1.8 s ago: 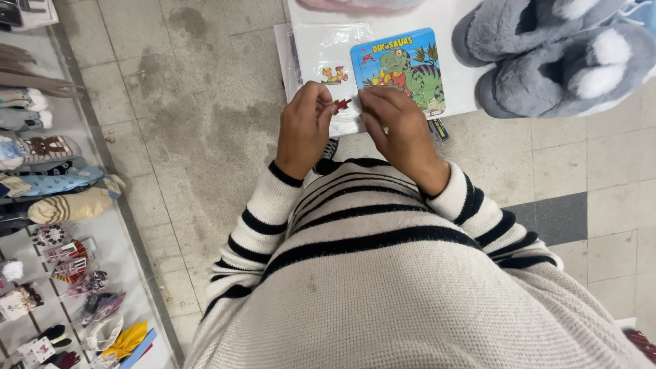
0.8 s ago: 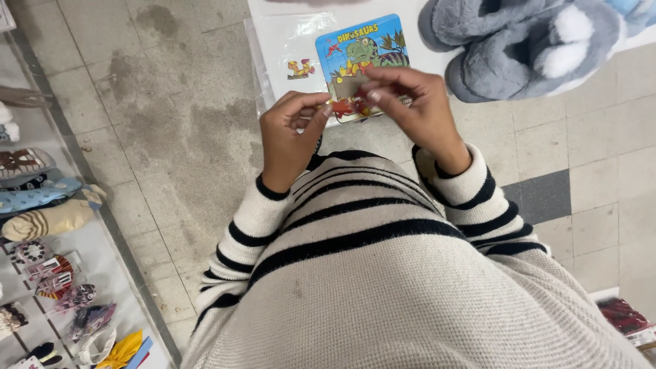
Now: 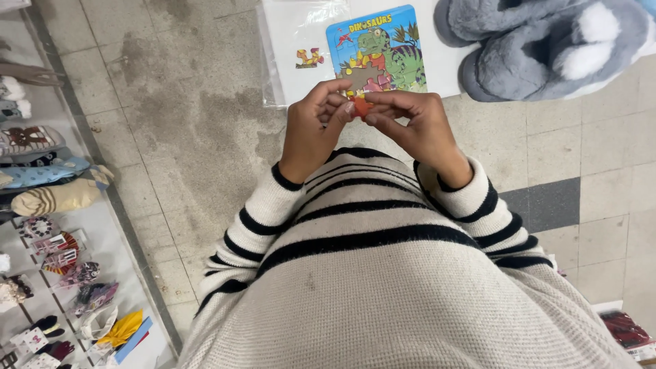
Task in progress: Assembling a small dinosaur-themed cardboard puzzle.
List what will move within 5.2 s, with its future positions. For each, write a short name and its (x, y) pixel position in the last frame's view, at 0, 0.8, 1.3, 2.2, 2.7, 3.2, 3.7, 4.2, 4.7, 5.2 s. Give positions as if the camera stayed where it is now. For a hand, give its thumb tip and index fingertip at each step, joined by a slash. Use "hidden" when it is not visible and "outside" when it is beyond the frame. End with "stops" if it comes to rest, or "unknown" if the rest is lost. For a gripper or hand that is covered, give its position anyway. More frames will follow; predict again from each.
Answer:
red puzzle piece: (359, 105) (349, 109) (316, 95) (323, 79) stops
yellow patterned puzzle piece: (309, 58) (314, 88) (307, 107) (351, 108) (373, 109) (385, 91) (374, 87) (367, 84) (362, 80) (358, 79)
left hand: (350, 104)/(350, 83) (314, 93)/(310, 83) (303, 100)/(300, 89) (347, 114)/(348, 98) (357, 113)/(364, 102) (361, 119)/(361, 96) (361, 139)/(374, 113) (358, 140)/(372, 112) (355, 129)/(361, 108) (347, 116)/(350, 87)
right hand: (372, 117)/(366, 98) (359, 116)/(354, 101) (339, 98)/(334, 78) (364, 115)/(372, 92) (374, 118)/(386, 111) (390, 93)/(387, 79) (378, 88)/(372, 77) (372, 89)/(367, 76) (376, 118)/(360, 93) (376, 123)/(365, 105)

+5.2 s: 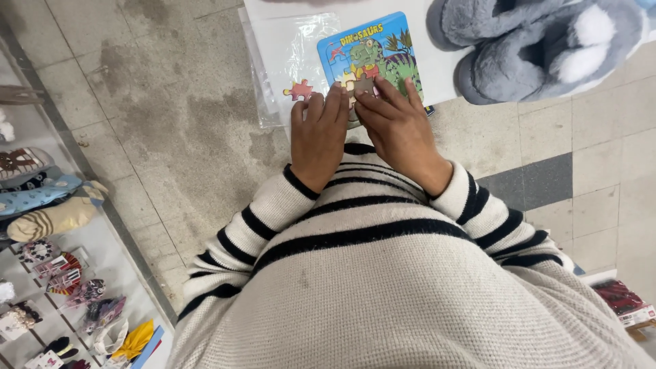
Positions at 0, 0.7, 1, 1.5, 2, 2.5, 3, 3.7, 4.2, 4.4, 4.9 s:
red puzzle piece: (300, 90) (300, 90) (300, 90) (309, 100) (306, 108) (368, 106) (387, 111) (381, 87) (372, 89) (371, 91) (367, 94)
yellow patterned puzzle piece: (348, 85) (348, 94) (348, 99) (348, 99) (348, 99) hidden hidden hidden hidden hidden hidden
left hand: (340, 119)/(342, 90) (345, 116)/(343, 88) (309, 99)/(313, 86) (317, 93)/(307, 87) (314, 98)/(306, 85) (354, 96)/(347, 82) (375, 105)/(378, 89) (368, 129)/(364, 102) (371, 129)/(361, 92) (370, 129)/(359, 94) (364, 123)/(355, 97)
right hand: (369, 125)/(358, 108) (356, 104)/(346, 85) (356, 106)/(345, 88) (372, 104)/(365, 93) (395, 88)/(390, 75) (385, 97)/(380, 80) (400, 88)/(400, 67) (391, 79)/(388, 70) (379, 84)/(379, 71) (376, 87)/(375, 74) (379, 113)/(374, 91)

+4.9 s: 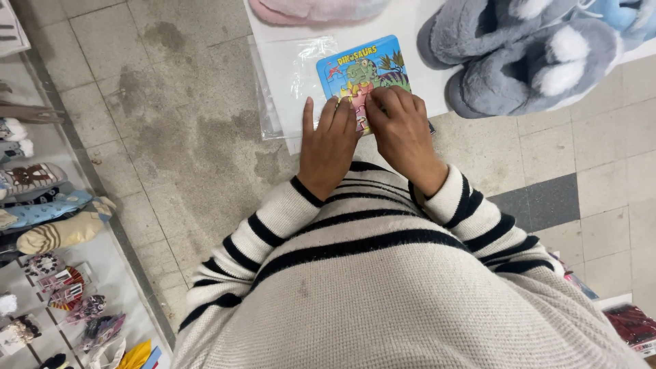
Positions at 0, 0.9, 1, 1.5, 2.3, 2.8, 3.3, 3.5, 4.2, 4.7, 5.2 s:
dinosaur puzzle board: (364, 85) (364, 85) (364, 85) (358, 65) (369, 73) (363, 96) (379, 106) stops
clear plastic bag: (292, 84) (292, 84) (292, 84) (292, 84) (292, 84) (302, 116) (328, 176) (340, 155) (330, 141) (336, 150) (342, 169)
left hand: (360, 131)/(350, 106) (348, 128)/(348, 101) (347, 127)/(345, 98) (348, 102)/(340, 82) (350, 114)/(340, 77) (317, 146)/(318, 130) (320, 147)/(325, 143) (323, 153)/(326, 153) (317, 142)/(309, 148) (329, 150)/(319, 160) (316, 147)/(328, 151)
right hand: (373, 119)/(367, 99) (354, 166)/(363, 118) (354, 165)/(362, 118) (352, 107)/(360, 59) (376, 130)/(373, 106) (370, 138)/(368, 121) (359, 142)/(372, 102) (371, 134)/(368, 128) (389, 125)/(378, 97) (371, 126)/(374, 125) (382, 115)/(379, 94)

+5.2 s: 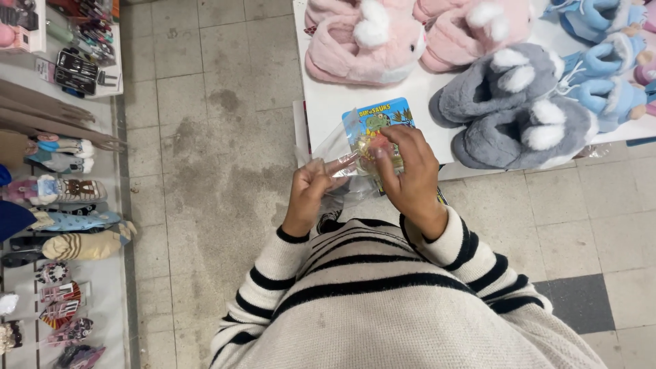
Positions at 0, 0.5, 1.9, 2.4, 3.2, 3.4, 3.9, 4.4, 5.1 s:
dinosaur puzzle board: (380, 136) (380, 136) (380, 136) (380, 136) (380, 136) (398, 128) (425, 128) (428, 120) (410, 163)
clear plastic bag: (340, 161) (347, 170) (356, 120) (363, 137) (331, 152) (325, 151) (328, 143) (337, 139) (339, 138)
left hand: (326, 170)/(337, 175) (330, 178)/(320, 191) (359, 165)/(356, 126) (352, 171)/(355, 163) (343, 166)/(345, 148) (355, 163)/(355, 151) (343, 159)/(346, 140) (358, 162)/(361, 132) (353, 158)/(353, 135)
right hand: (384, 146)/(383, 129) (394, 140)/(380, 154) (377, 159)/(379, 134) (389, 166)/(399, 152) (424, 152)/(443, 125) (426, 145)/(444, 121) (443, 148)/(441, 139) (440, 149)/(446, 138) (436, 172)/(436, 162)

